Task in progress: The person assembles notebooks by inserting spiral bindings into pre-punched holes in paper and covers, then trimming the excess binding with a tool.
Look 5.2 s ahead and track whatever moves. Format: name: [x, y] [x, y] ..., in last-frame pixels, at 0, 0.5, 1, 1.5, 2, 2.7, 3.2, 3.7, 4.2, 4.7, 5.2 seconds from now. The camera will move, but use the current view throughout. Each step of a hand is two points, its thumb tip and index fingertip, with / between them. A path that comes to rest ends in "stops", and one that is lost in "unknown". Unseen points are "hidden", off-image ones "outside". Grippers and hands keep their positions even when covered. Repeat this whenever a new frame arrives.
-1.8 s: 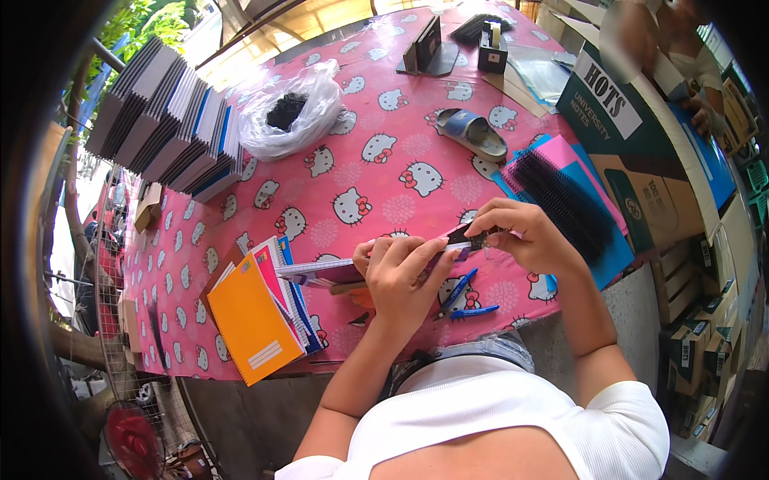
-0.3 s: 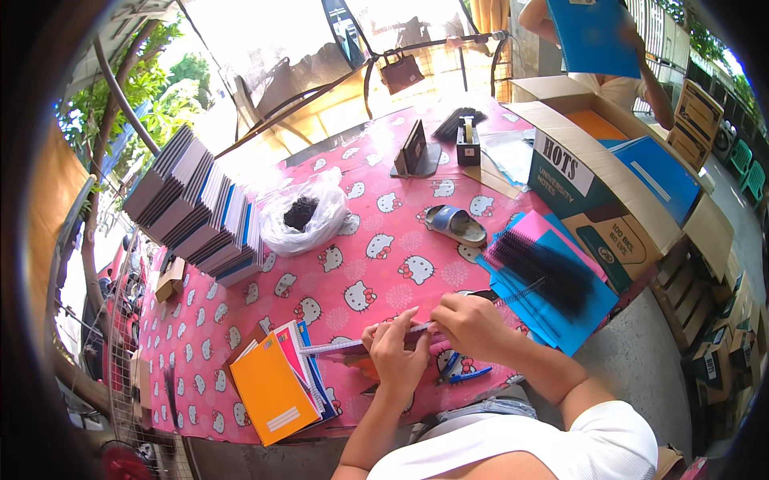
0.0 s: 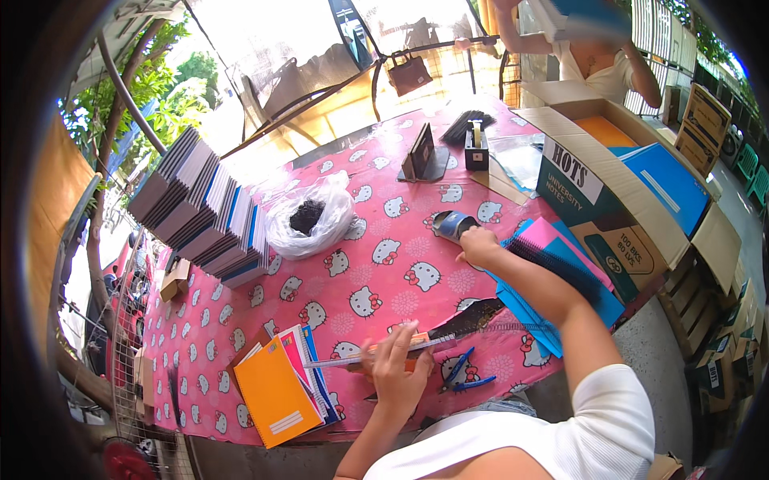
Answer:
purple spiral notebook: [375, 353] [392, 341] [393, 347] [394, 345] [397, 347] [388, 344] [389, 345] [387, 348] [341, 358] [363, 367] [235, 394]
blue slide sandal: [457, 227] [506, 269] [435, 311] [403, 302] [400, 295] [360, 313] [362, 305] [423, 273] stops
blue-handled cutting pliers: [460, 376] [460, 376] [460, 376] [460, 376] [460, 376] [460, 376] [460, 376] [460, 376] [469, 381] [425, 409] [461, 375]
left hand: [428, 347]/[414, 328] [425, 343]/[411, 338] [419, 343]/[393, 325] [391, 349]/[368, 343] [373, 348]/[344, 345] [344, 351]/[315, 342] [327, 358]/[312, 345] [325, 352]/[317, 346] [400, 399]/[384, 402] [399, 394]/[392, 392] [164, 421]/[165, 420]
right hand: [463, 255]/[471, 243] [462, 285]/[456, 267] [455, 307]/[439, 290] [432, 316]/[408, 296] [407, 316]/[383, 301] [377, 317]/[355, 304] [392, 303]/[381, 287] [476, 374]/[472, 345] [471, 393]/[466, 370] [435, 414]/[429, 402] [457, 381]/[454, 354]

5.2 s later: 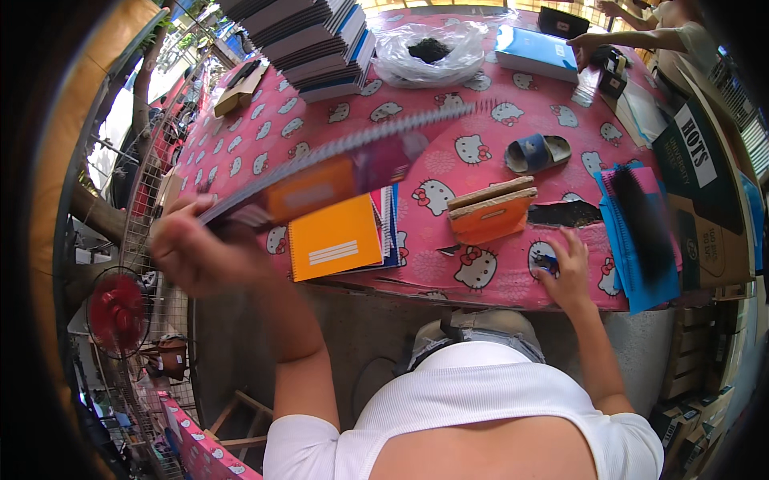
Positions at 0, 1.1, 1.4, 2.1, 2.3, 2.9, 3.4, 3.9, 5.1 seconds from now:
purple spiral notebook: [324, 174] [375, 225] [375, 221] [365, 275] [381, 278] [362, 281] [365, 276] [383, 274] [336, 201]
stack of colourful spiral notebooks: [339, 234] [339, 234] [338, 214] [366, 222] [384, 256] [363, 262] [370, 256] [390, 254] [337, 210]
left hand: [181, 202]/[183, 202] [308, 196]/[319, 197] [321, 196]/[331, 196] [312, 247]/[324, 216] [337, 250]/[355, 215] [323, 256]/[351, 186] [315, 192]/[348, 154] [332, 246]/[354, 197] [310, 185]/[315, 182]
right hand: [536, 270]/[547, 240] [383, 201]/[410, 197] [390, 184]/[413, 195] [364, 308]/[425, 296] [369, 320]/[441, 312] [344, 314]/[418, 309] [361, 314]/[428, 307] [364, 308]/[405, 297] [482, 248]/[503, 222]

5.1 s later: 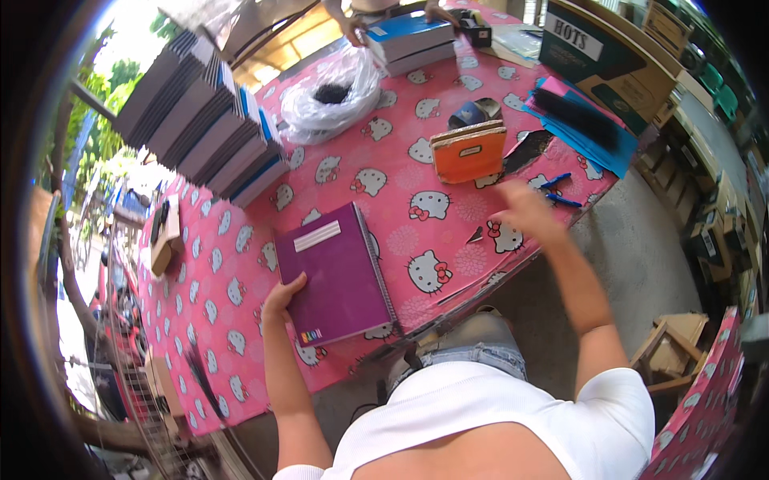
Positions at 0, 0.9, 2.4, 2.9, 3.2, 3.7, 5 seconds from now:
blue-handled cutting pliers: [554, 191] [410, 305] [406, 305] [409, 307] [404, 307] [414, 302] [413, 301]
left hand: [305, 273]/[304, 270] [402, 318]/[380, 326] [390, 321]/[383, 330] [389, 321]/[376, 328] [396, 316]/[376, 324] [391, 321]/[377, 326] [392, 323]/[382, 325]
right hand: [496, 219]/[496, 188] [415, 306]/[402, 284] [410, 305]/[406, 274] [411, 309]/[419, 279] [409, 306]/[409, 277] [416, 302]/[419, 275] [418, 299]/[418, 272]

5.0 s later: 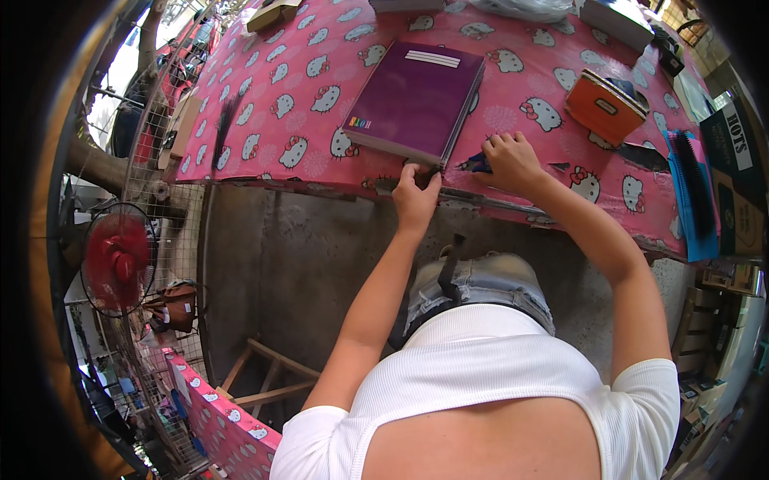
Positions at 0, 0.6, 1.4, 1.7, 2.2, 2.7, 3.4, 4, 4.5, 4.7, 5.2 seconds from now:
blue-handled cutting pliers: [473, 164] [492, 154] [566, 142] [564, 141] [477, 156] [479, 166] [474, 157] [470, 157] [471, 157] [481, 168] [469, 160]
left hand: [437, 173]/[425, 169] [438, 184]/[426, 178] outside [489, 40]/[454, 8] [464, 125]/[468, 102] [466, 131]/[470, 99] [459, 133]/[470, 100] [459, 132]/[469, 99] unknown
right hand: [474, 173]/[492, 153] [489, 158]/[508, 157] [566, 135]/[534, 143] [561, 136]/[533, 152] [480, 177]/[477, 154] [468, 161]/[472, 171] [474, 174]/[476, 153] [469, 173]/[472, 161] [473, 174]/[474, 151] [469, 171]/[475, 163] [470, 176]/[471, 153]

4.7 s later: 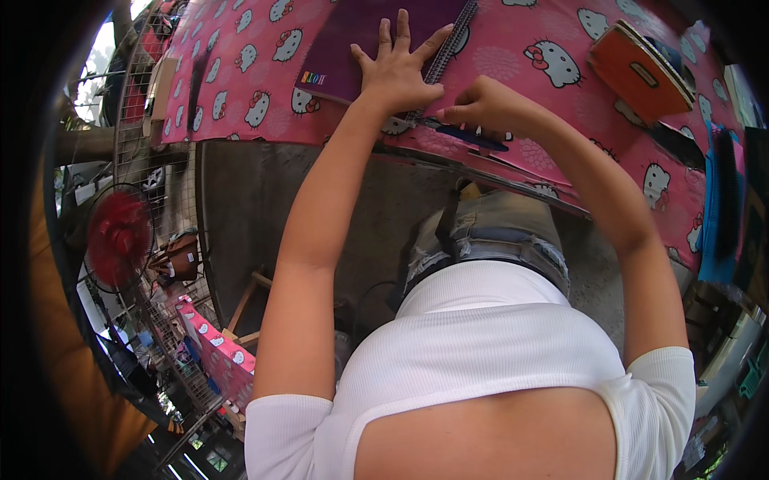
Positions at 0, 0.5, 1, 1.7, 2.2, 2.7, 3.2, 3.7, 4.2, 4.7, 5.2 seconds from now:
purple spiral notebook: [387, 38] [387, 38] [387, 38] [387, 38] [391, 33] [380, 53] [385, 47] stops
blue-handled cutting pliers: [459, 132] [444, 121] [454, 122] [506, 94] [522, 99] [522, 99] [530, 112] [457, 119] [458, 117] [447, 119] [454, 119]
right hand: [448, 130]/[460, 117] [451, 134]/[454, 105] [457, 132]/[456, 98] [492, 110]/[517, 86] outside/[435, 11] [326, 34]/[329, 21] [538, 132]/[543, 91] [464, 133]/[467, 106] [453, 132]/[452, 102] [450, 136]/[472, 107] [454, 128]/[475, 100]

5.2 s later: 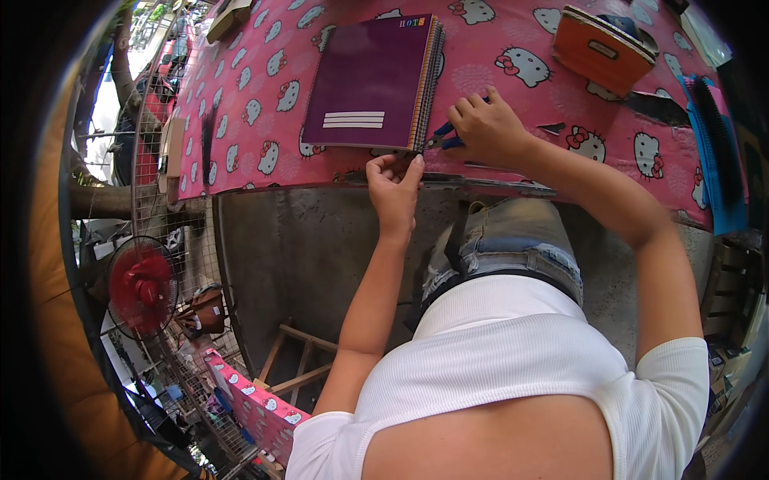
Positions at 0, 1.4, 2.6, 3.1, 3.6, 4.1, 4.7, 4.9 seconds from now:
blue-handled cutting pliers: [445, 137] [442, 142] [444, 139] [453, 138] [554, 99] [555, 98] [447, 139] [442, 142]
bunch of black coil offcuts: [400, 166] [407, 168] [405, 170] [402, 171] [506, 57] hidden hidden hidden
left hand: [417, 158]/[394, 155] [424, 159]/[403, 157] [421, 166]/[399, 164] [422, 168]/[402, 164] [504, 35]/[503, 37] outside unknown
right hand: [448, 147]/[461, 117] [449, 155]/[465, 129] [453, 150]/[461, 117] [457, 153]/[484, 136] [564, 89]/[527, 108] [566, 93]/[527, 108] [457, 157]/[454, 128] [450, 157]/[452, 135]

